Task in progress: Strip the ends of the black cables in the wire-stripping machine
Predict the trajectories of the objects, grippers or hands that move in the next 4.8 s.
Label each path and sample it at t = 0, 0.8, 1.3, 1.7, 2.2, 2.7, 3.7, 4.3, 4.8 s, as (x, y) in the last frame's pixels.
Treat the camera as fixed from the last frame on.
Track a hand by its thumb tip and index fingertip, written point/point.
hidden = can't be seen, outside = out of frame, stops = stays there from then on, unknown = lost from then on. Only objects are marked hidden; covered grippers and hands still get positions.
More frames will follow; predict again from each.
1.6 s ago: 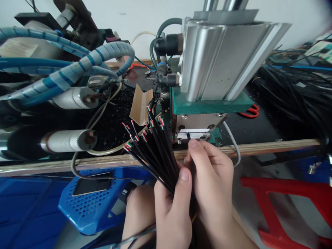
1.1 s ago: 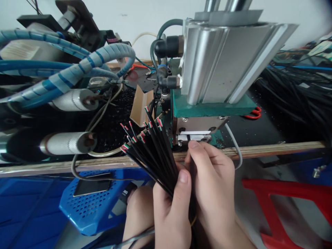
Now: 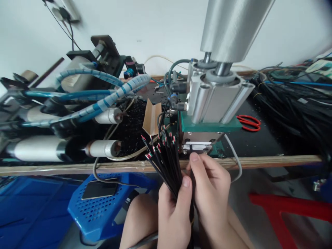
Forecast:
bundle of black cables: (171, 173) (142, 215) (163, 189) (175, 173) (174, 169) (175, 169) (132, 207) (121, 221) (131, 223)
left hand: (186, 172)/(184, 173) (159, 213)/(162, 198) (180, 191)/(178, 182) (194, 173)/(189, 171) (197, 169)/(190, 169) (193, 173)/(185, 166) (152, 203)/(155, 196) (139, 218)/(145, 218) (148, 217)/(156, 214)
right hand: (191, 153)/(192, 177) (165, 195)/(161, 221) (185, 169)/(185, 197) (196, 153)/(198, 179) (194, 150)/(195, 173) (194, 150)/(195, 173) (168, 205)/(173, 228) (144, 227)/outside (147, 214)/(147, 214)

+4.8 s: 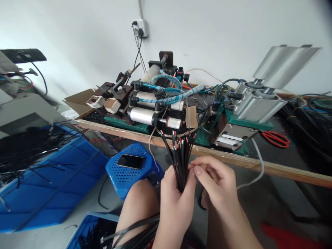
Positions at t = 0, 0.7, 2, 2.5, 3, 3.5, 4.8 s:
bundle of black cables: (181, 168) (174, 170) (180, 167) (193, 172) (195, 173) (197, 172) (193, 174)
red-handled scissors: (270, 136) (270, 136) (290, 196) (229, 227) (227, 226) (230, 226) (224, 221)
left hand: (193, 168)/(195, 170) (188, 169)/(191, 173) (190, 174)/(195, 178) (202, 184)/(207, 191) (204, 185)/(208, 195) (205, 185)/(209, 195) (202, 184)/(204, 194)
right hand: (195, 164)/(191, 167) (192, 168)/(189, 175) (261, 177)/(257, 188) (209, 221)/(222, 244) (204, 220)/(221, 237) (208, 218)/(225, 244) (205, 215)/outside

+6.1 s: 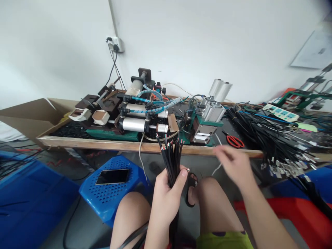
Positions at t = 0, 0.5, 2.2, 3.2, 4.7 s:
bundle of black cables: (172, 167) (159, 171) (182, 179) (185, 161) (189, 160)
left hand: (185, 168)/(187, 172) (174, 169)/(175, 166) (202, 181)/(192, 188) (195, 161)/(193, 166) (197, 159)/(193, 162)
right hand: (217, 151)/(213, 151) (175, 161)/(180, 182) (176, 215)/(165, 179) (199, 144)/(198, 159) (201, 141)/(201, 156)

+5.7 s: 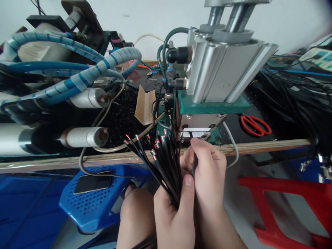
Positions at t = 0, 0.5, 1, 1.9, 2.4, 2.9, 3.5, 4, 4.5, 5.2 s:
bundle of black cables: (169, 177) (169, 176) (169, 177) (162, 183) (152, 203) (116, 235) outside outside (116, 238) (158, 202)
right hand: (191, 138)/(193, 166) (191, 138)/(193, 166) (189, 138)/(192, 165) (190, 154)/(186, 185) (184, 160)/(184, 193) (134, 194)/(154, 209) outside outside (152, 239)/outside (173, 178)/(167, 185)

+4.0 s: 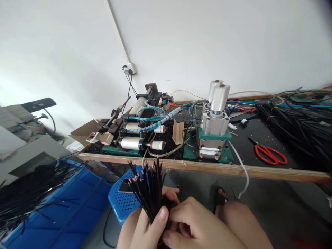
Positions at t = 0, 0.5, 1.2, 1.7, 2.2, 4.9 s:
bundle of black cables: (151, 199) (167, 193) (187, 185) (194, 187) (190, 185) (175, 182)
right hand: (164, 237)/(180, 248) (187, 187)/(185, 201) (196, 166)/(193, 172) (207, 163)/(205, 164) (213, 160)/(210, 165) (271, 153)/(276, 158)

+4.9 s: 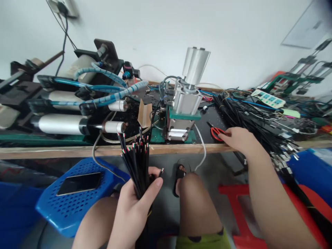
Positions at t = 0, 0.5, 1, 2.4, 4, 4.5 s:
bundle of black cables: (139, 173) (136, 177) (130, 182) (134, 189) (134, 188) (127, 186)
red-handled scissors: (216, 132) (234, 129) (197, 197) (194, 202) (193, 199) hidden
left hand: (160, 177)/(156, 176) (156, 180)/(157, 178) (154, 187)/(155, 187) (158, 200)/(158, 194) (157, 198)/(158, 193) (152, 195)/(152, 190)
right hand: (220, 136)/(222, 139) (229, 130)/(229, 140) (183, 197)/(200, 206) (185, 205)/(203, 209) (183, 200)/(205, 207) unknown

